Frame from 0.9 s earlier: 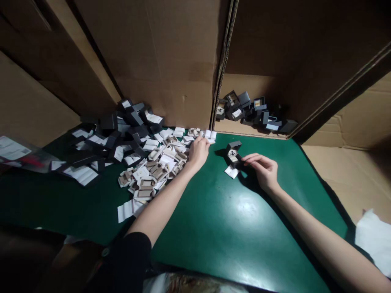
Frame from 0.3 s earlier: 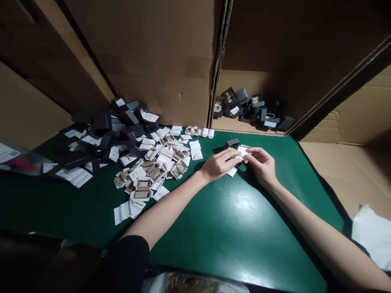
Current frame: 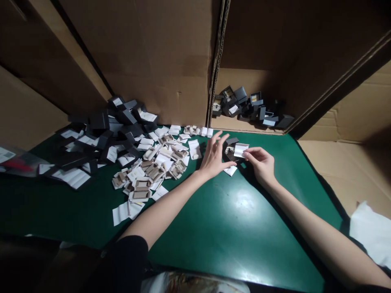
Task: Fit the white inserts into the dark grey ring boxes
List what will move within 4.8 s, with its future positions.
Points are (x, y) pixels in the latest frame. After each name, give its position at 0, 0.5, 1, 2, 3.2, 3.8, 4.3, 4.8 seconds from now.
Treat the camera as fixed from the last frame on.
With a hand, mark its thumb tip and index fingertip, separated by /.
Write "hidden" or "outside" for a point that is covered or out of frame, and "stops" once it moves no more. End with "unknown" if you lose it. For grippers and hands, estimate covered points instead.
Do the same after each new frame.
white insert: (241, 150) (234, 154) (233, 155) (229, 154) (226, 159) (220, 168) (225, 178) (241, 166)
left hand: (236, 163)/(230, 136) (234, 166)/(230, 142) (230, 166)/(230, 144) (229, 161)/(227, 138) (226, 151)/(231, 147) (217, 162)/(223, 160) (208, 144)/(213, 131) (229, 155)/(227, 137)
right hand: (244, 154)/(246, 152) (242, 157)/(238, 156) (240, 159)/(231, 157) (240, 165)/(228, 160) (241, 160)/(238, 156) (224, 183)/(224, 175) (226, 180)/(221, 170) (242, 162)/(238, 160)

